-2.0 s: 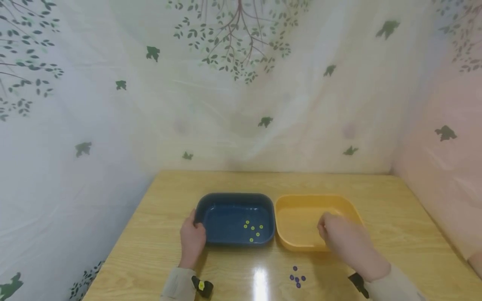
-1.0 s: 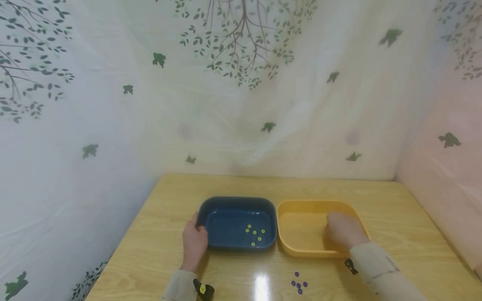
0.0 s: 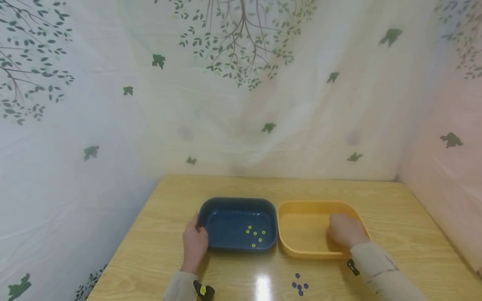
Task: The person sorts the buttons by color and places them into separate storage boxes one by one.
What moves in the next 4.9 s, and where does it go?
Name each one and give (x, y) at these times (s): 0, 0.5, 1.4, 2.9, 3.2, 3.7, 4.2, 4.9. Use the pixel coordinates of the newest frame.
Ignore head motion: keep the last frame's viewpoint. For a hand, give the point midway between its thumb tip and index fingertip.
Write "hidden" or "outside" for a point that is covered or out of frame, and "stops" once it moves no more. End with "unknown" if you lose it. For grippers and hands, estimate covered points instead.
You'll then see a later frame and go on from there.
right hand: (335, 230) (335, 231) (325, 234) (297, 293) (296, 296) outside (304, 296) (304, 297)

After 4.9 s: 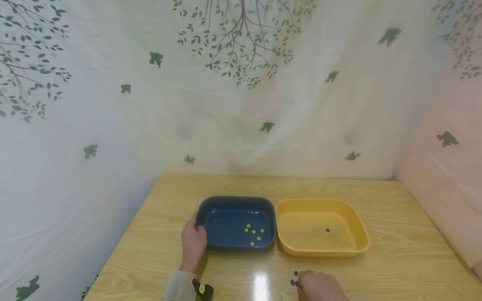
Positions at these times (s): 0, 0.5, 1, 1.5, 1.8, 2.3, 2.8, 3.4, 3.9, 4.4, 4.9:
right hand: (301, 295) outside (298, 299) (313, 249) (316, 233) (318, 229) (318, 230) (321, 232) stops

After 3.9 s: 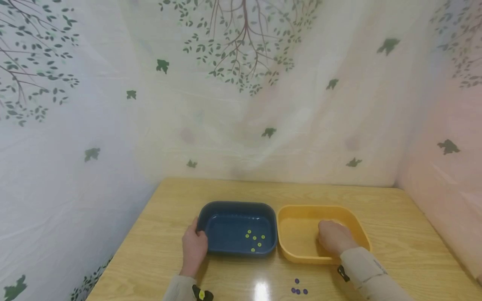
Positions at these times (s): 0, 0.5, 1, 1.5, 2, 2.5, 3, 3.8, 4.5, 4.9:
right hand: (323, 235) (323, 235) (323, 236) (317, 242) (312, 267) (300, 290) (300, 297) (298, 298) stops

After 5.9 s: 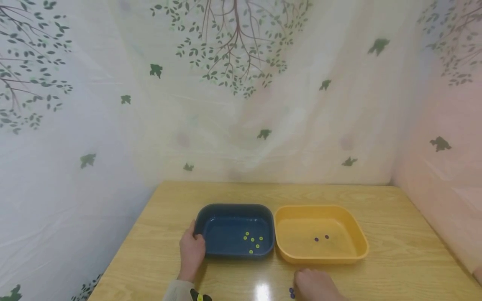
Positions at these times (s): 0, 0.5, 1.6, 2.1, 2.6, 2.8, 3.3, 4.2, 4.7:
right hand: outside (295, 300) (326, 242) (335, 241) (338, 241) (338, 241) (338, 242) (337, 244) (337, 240)

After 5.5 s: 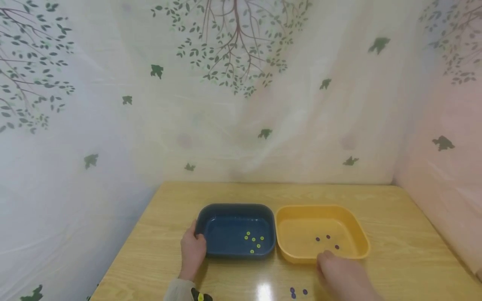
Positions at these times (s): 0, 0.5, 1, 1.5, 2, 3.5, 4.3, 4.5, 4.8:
right hand: (319, 274) outside (303, 300) (301, 299) (301, 299) outside (317, 254) (319, 247) (320, 244)

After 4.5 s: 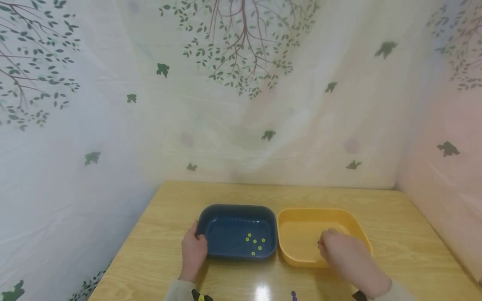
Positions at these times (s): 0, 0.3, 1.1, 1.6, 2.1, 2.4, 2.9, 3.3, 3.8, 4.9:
right hand: (322, 248) (324, 245) (326, 246) (327, 248) (329, 248) (328, 248) (319, 254) (301, 283) (295, 296) outside

